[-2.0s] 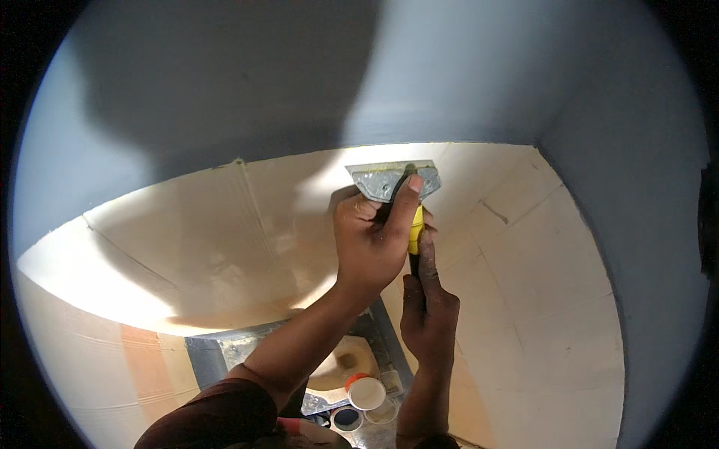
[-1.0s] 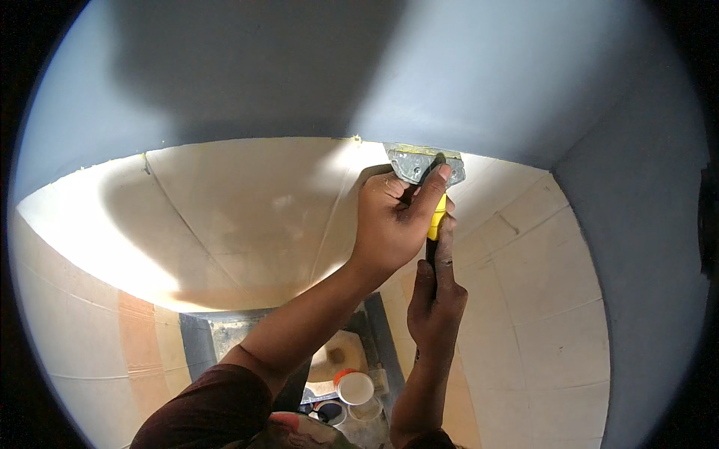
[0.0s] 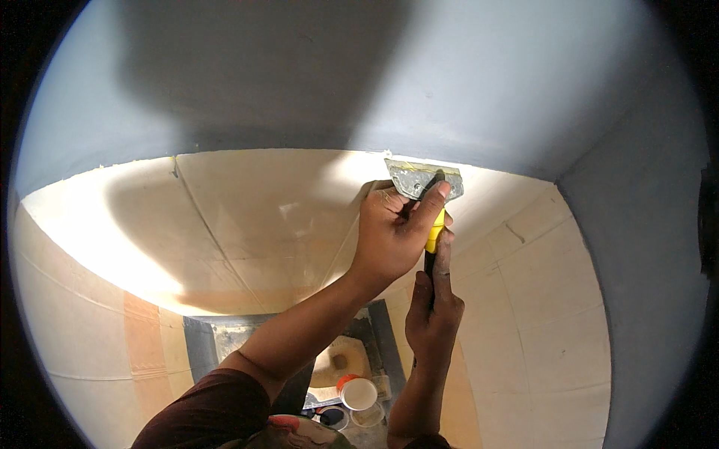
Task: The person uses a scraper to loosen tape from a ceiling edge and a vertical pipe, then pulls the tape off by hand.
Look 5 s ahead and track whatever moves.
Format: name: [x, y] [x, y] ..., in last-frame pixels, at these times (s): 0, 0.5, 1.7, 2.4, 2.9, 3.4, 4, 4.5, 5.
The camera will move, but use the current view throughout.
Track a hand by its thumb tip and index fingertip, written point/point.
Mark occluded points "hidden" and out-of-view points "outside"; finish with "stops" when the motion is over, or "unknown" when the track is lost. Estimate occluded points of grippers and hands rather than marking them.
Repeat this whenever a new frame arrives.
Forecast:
long scraper with black and yellow handle: [435, 231] [474, 319] [479, 243] [500, 231] [510, 227] [473, 370] [472, 288] [491, 230] [500, 231]
left hand: [446, 188]/[449, 198] [439, 248]/[429, 202] [394, 316]/[403, 310] [264, 232]/[240, 193] [284, 236]/[257, 196] [490, 229]/[525, 181] [419, 272]/[420, 267] [271, 228]/[259, 195] [269, 230]/[254, 192]
right hand: [427, 274]/[447, 234] [458, 339]/[482, 317] [473, 263]/[492, 237] [493, 253]/[514, 222] [507, 254]/[527, 228] [466, 386]/[480, 366] [466, 311]/[487, 284] [484, 254]/[505, 226] [495, 257]/[513, 225]

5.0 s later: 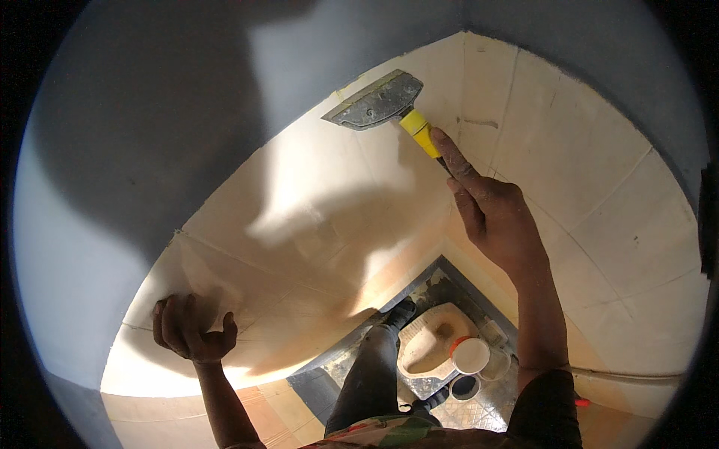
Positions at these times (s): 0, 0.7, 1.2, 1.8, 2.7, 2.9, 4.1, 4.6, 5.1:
long scraper with black and yellow handle: [433, 149] [421, 151] [448, 148] [448, 140] [439, 128] [446, 138] [448, 135] [448, 131] [452, 137]
left hand: [224, 310]/[188, 297] [222, 313]/[189, 301] [213, 322]/[188, 312] [425, 99]/[446, 107] [414, 85]/[446, 97] [423, 94]/[450, 110] [419, 93]/[445, 104] [418, 89]/[445, 97] [426, 96]/[452, 105]
right hand: [456, 183]/[439, 131] [444, 187]/[432, 131] [459, 182]/[459, 128] [469, 182]/[461, 128] [462, 180]/[457, 120] [464, 185]/[461, 128] [466, 184]/[460, 121] [469, 181]/[460, 122] [468, 185]/[464, 128]

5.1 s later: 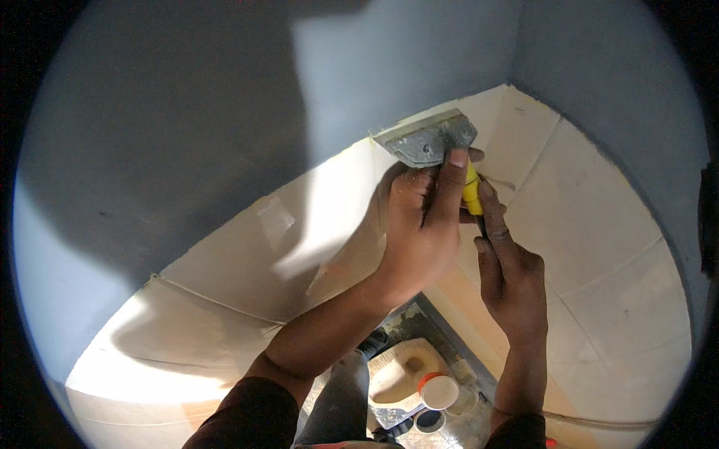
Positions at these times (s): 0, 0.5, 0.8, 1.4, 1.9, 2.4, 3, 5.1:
long scraper with black and yellow handle: [473, 202] [472, 196] [477, 206] [474, 184] [482, 228] [491, 253] [502, 282] outside
left hand: [458, 154]/[480, 166] [454, 140]/[485, 160] [468, 160]/[484, 174] [467, 147]/[466, 163] [146, 379]/[135, 362] [154, 373]/[113, 363] [155, 377]/[117, 360] [334, 358]/[325, 337]
right hand: [477, 251]/[486, 193] [478, 248]/[488, 187] [474, 252]/[491, 195] [472, 220]/[497, 162] [480, 214]/[497, 171] [491, 194]/[498, 162] [495, 197]/[488, 170] outside

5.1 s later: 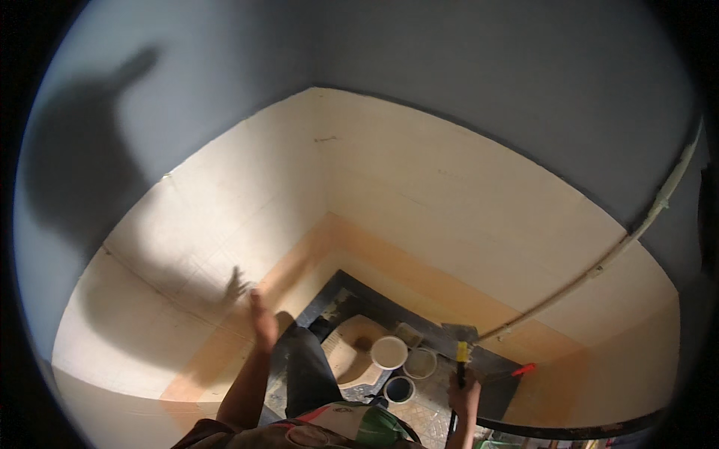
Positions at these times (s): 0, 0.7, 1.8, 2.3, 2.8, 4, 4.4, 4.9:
long scraper with black and yellow handle: [462, 368] [413, 223] [414, 185] [410, 179] [409, 177] [391, 166] [393, 164] [375, 154]
left hand: [263, 296]/[255, 284] [393, 171]/[416, 175] [405, 121]/[411, 140] [405, 118]/[410, 140] [403, 114]/[409, 134] [382, 108]/[391, 128] [378, 107]/[389, 127] [362, 100]/[374, 118]
right hand: [454, 377]/[458, 376] [423, 329]/[430, 312] [408, 292]/[411, 298] [407, 288]/[409, 293] [401, 289]/[407, 293] [397, 281]/[405, 284] [399, 277]/[407, 281] [397, 269]/[402, 274]

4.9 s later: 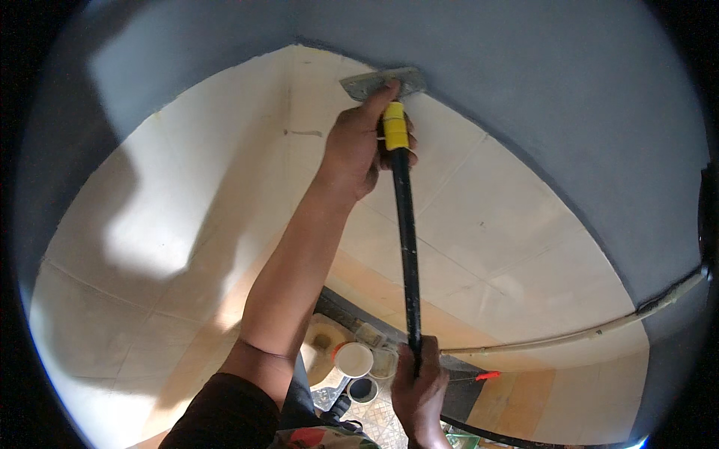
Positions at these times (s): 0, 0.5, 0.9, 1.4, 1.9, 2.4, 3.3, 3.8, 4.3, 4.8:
long scraper with black and yellow handle: [402, 185] [409, 223] [399, 209] [448, 232] [507, 233] [548, 271] [535, 203] [544, 219] stops
left hand: [396, 84]/[405, 118] [403, 123]/[411, 159] [403, 105]/[409, 145] [445, 130]/[454, 172] [478, 154]/[495, 181] [545, 229]/[550, 231] [493, 167]/[510, 165] [507, 182]/[516, 177] [502, 178]/[512, 174] [499, 176]/[510, 174]
right hand: [409, 349]/[415, 354] [411, 356]/[417, 362] [387, 362]/[387, 366] [447, 383]/[454, 375] [515, 309]/[532, 241] [543, 299]/[555, 244] [530, 238]/[513, 176] [539, 254]/[523, 196] [542, 257]/[520, 194] [544, 261]/[522, 195]

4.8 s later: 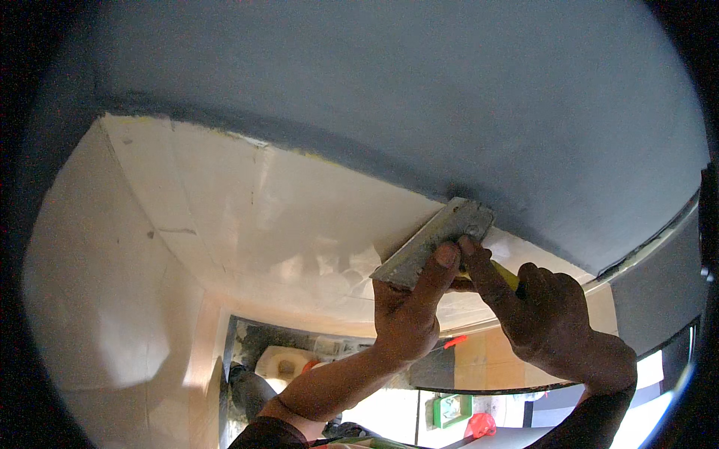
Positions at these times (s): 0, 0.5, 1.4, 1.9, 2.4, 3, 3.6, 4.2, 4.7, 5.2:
long scraper with black and yellow handle: [507, 277] [503, 274] [484, 267] [470, 261] [429, 243] [332, 196] [361, 209] [363, 217] [322, 191] [276, 169]
left hand: [442, 252]/[453, 227] [426, 248]/[438, 215] [397, 249]/[404, 212] [375, 244]/[369, 204] [311, 249]/[335, 190] [241, 201]/[269, 150] [260, 198]/[305, 175] [259, 191]/[311, 179] [211, 172]/[278, 162] [194, 157]/[233, 126]
right hand: [502, 305]/[471, 246] [506, 308]/[464, 244] [499, 309]/[443, 240] [479, 305]/[421, 226] [446, 287]/[372, 200] [377, 257]/[268, 144] [395, 259]/[304, 163] [400, 262]/[312, 181] [350, 236]/[259, 161] [309, 205]/[215, 131]

